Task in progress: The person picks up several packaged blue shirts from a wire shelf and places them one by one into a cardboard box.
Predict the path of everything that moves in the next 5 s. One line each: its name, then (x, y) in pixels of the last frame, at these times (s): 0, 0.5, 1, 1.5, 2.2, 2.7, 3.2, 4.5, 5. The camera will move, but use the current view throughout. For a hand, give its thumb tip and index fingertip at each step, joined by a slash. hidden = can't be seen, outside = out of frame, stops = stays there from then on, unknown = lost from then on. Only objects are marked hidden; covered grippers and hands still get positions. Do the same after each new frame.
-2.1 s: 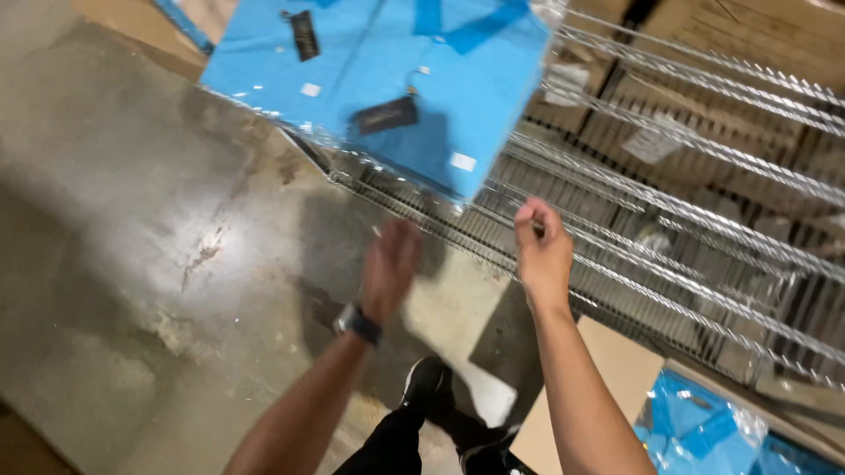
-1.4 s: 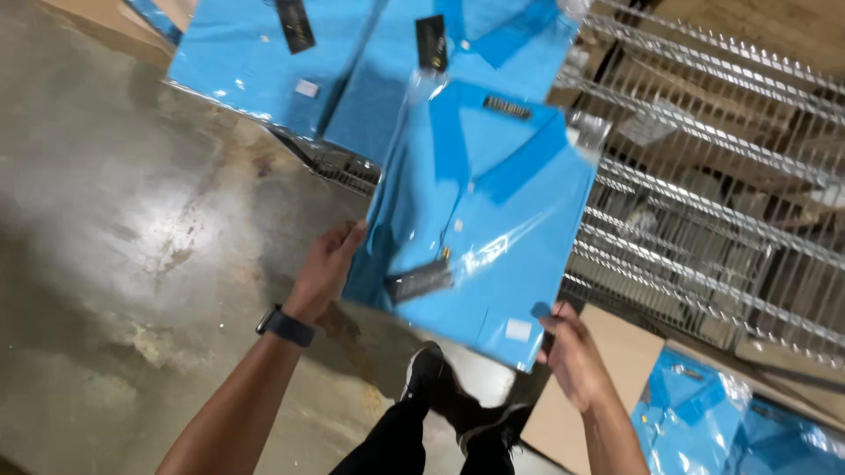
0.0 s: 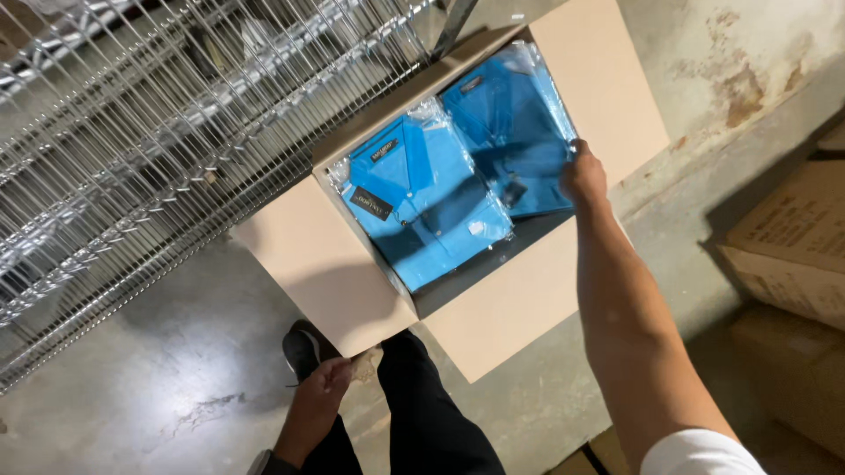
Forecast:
packaged blue polo shirt: outside outside outside outside (24, 411) (369, 282) (536, 129) (497, 120) (497, 120)
left hand: (349, 367)/(352, 362) (313, 388)/(321, 372) outside outside outside (316, 392)/(312, 365) (361, 350)/(362, 338) outside outside
right hand: (576, 161)/(571, 140) (322, 213)/(330, 188) outside outside outside/(75, 451) (456, 319)/(452, 292) (605, 166)/(600, 148) outside outside

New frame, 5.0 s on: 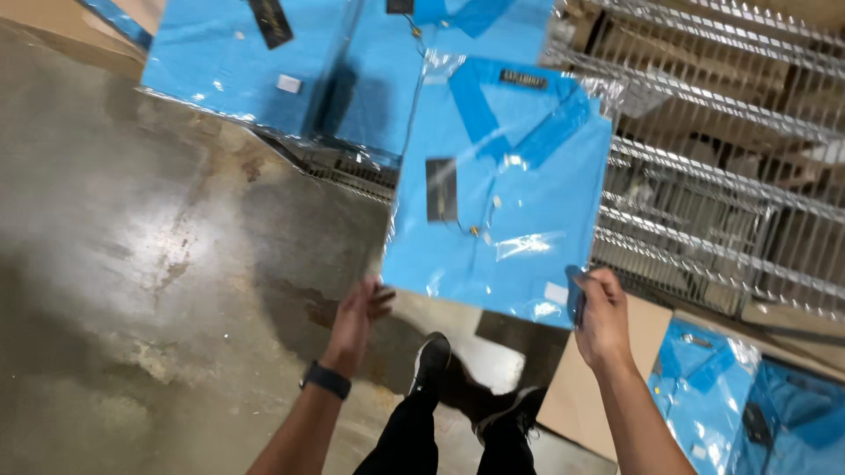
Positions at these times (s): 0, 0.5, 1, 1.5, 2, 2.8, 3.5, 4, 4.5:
packaged blue polo shirt: (499, 187) (592, 350) outside (811, 437) (827, 419) (827, 419) (827, 419) (827, 419) hidden
packaged blue polo shirt: (416, 46) (416, 46) (416, 46) (416, 46) (416, 46) (461, 92) (600, 364) outside (830, 442)
left hand: (383, 287)/(392, 287) (545, 364)/(535, 350) (702, 457)/(690, 444) (676, 435)/(656, 425) (654, 449)/(642, 437) (425, 343)/(433, 337) (553, 377)/(543, 366) outside/(720, 471) outside/(653, 464)
right hand: (568, 270)/(570, 276) (677, 431)/(678, 412) outside outside (736, 375)/(731, 364) (529, 202)/(533, 219) (685, 463)/(680, 439) outside outside

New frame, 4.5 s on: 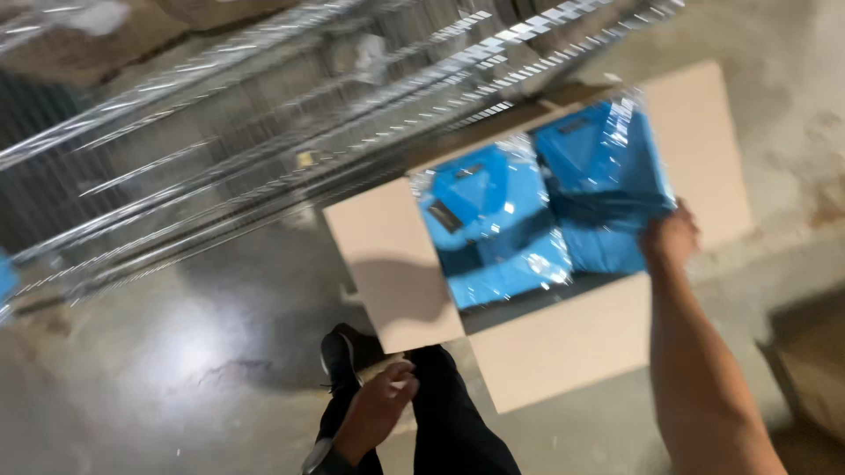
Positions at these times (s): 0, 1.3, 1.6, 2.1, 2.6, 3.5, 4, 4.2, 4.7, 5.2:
packaged blue polo shirt: (605, 185) hidden hidden (589, 177) stops
packaged blue polo shirt: hidden outside outside outside (250, 352) (486, 217) (465, 203) stops
left hand: (418, 377)/(417, 365) outside outside/(71, 462) outside (228, 410)/(231, 409) (403, 300)/(401, 289) (332, 374)/(331, 362) (289, 399)/(292, 387) (177, 470)/(187, 462) outside
right hand: (656, 224)/(663, 207) outside outside outside (340, 375)/(351, 353) (533, 264)/(534, 248) (256, 328)/(259, 311) (12, 409)/(34, 395) outside outside

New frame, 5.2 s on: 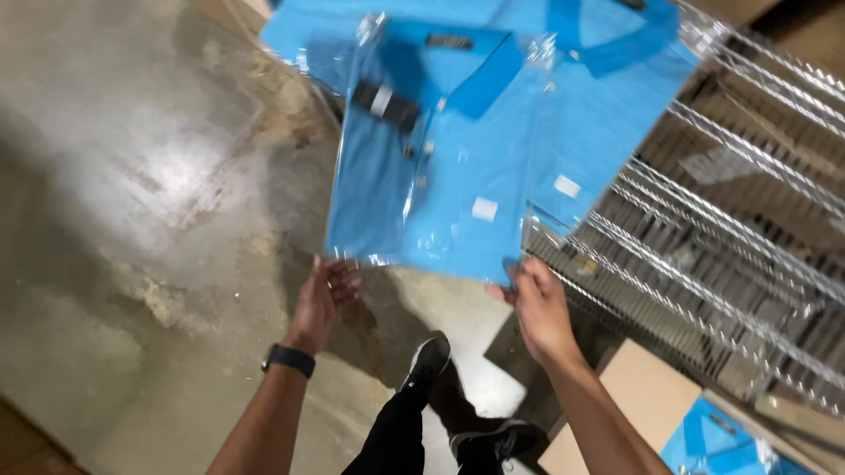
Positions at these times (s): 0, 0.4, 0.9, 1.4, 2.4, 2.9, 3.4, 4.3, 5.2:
packaged blue polo shirt: (438, 152) (531, 359) outside outside (727, 439) (727, 439) (727, 439) hidden hidden
packaged blue polo shirt: (317, 33) hidden hidden hidden (387, 46) (398, 90) (501, 304) (730, 462) (730, 462)
left hand: (330, 262)/(355, 266) (478, 367)/(479, 350) outside/(632, 471) (635, 469)/(627, 448) (417, 383)/(419, 379) (297, 233)/(318, 234) (442, 340)/(437, 313) (652, 454)/(640, 422) (453, 346)/(454, 338)
right hand: (513, 268)/(514, 272) (602, 471)/(598, 442) outside outside (415, 133)/(413, 146) (456, 208)/(450, 216) (600, 412)/(611, 400) outside (462, 200)/(457, 190)

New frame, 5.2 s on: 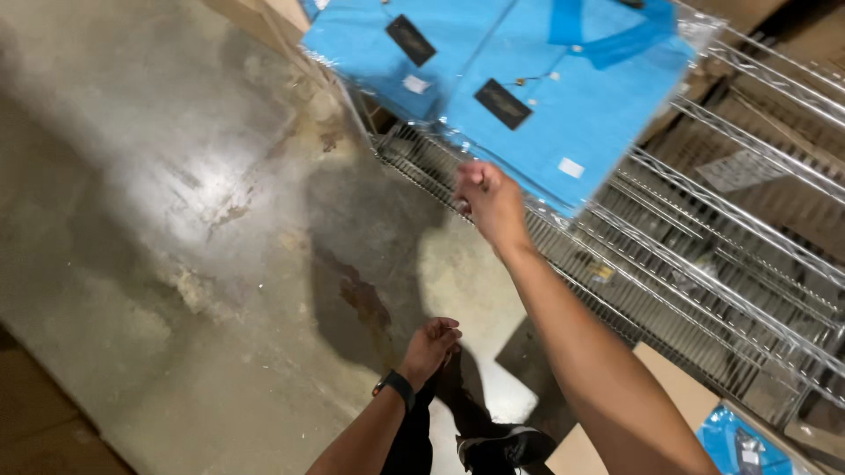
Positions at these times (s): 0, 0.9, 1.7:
packaged blue polo shirt: (403, 40) (390, 90) (643, 454)
left hand: (455, 334)/(457, 328) (324, 248)/(339, 250) (543, 427)/(537, 409)
right hand: (463, 184)/(459, 175) (454, 195)/(462, 202) outside

